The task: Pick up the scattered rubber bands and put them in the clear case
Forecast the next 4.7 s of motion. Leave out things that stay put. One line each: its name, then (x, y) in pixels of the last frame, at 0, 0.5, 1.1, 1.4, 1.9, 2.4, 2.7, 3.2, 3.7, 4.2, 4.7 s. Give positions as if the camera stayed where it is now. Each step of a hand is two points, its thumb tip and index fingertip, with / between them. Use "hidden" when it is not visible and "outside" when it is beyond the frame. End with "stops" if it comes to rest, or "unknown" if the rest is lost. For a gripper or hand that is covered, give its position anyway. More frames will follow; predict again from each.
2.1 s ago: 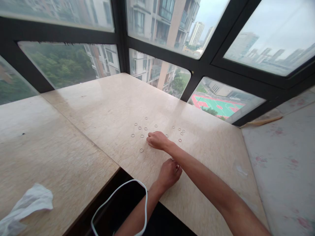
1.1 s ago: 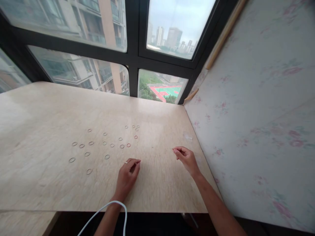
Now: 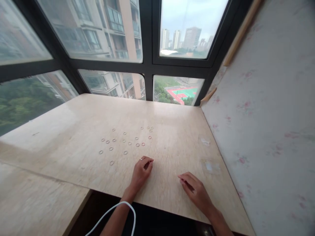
yellow rubber band: (148, 128) (148, 128) (148, 128) (148, 128) (148, 128) (148, 128) (148, 128) (148, 128) (147, 127) (152, 126) (200, 148)
left hand: (151, 162)/(154, 162) (128, 147)/(129, 146) (102, 145)/(105, 142) (99, 144)/(101, 142) (114, 142)/(116, 140) (128, 144)/(129, 141) (124, 143)/(124, 141) (124, 141)/(125, 140) (148, 128)/(148, 131) (151, 126)/(152, 128) (200, 146)/(199, 149)

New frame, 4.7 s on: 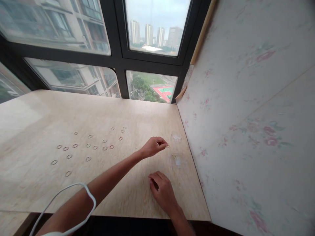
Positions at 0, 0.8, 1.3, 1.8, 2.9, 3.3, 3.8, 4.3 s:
yellow rubber band: (123, 131) (123, 131) (123, 131) (123, 131) (131, 137) (144, 151) (175, 162) (183, 157)
left hand: (167, 145)/(167, 147) (146, 155)/(147, 157) (127, 165)/(129, 168) (124, 163)/(128, 165) (124, 162)/(128, 161) stops
right hand: (152, 180)/(147, 179) (152, 180)/(147, 178) (142, 168)/(142, 165) (124, 135)/(122, 132) (131, 135)/(134, 138) (146, 151)/(148, 148) (182, 163)/(184, 162) (185, 153)/(184, 153)

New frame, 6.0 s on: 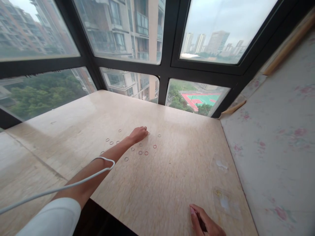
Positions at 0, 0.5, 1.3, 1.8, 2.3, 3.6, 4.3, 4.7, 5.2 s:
yellow rubber band: (148, 134) (149, 134) (150, 133) (169, 143) (200, 163) hidden hidden hidden hidden
left hand: (148, 134)/(146, 137) (149, 132)/(149, 134) (150, 133)/(150, 135) (169, 142)/(168, 145) (199, 164)/(198, 166) (166, 175)/(170, 174) (142, 176)/(146, 176) stops

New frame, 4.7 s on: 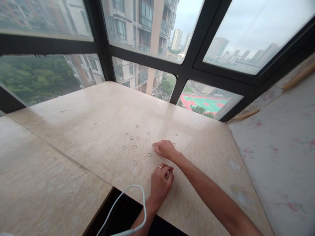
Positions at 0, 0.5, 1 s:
yellow rubber band: (154, 146) (161, 147) (190, 167)
right hand: (154, 148)/(154, 148) (163, 146)/(160, 149) (193, 165)/(191, 169)

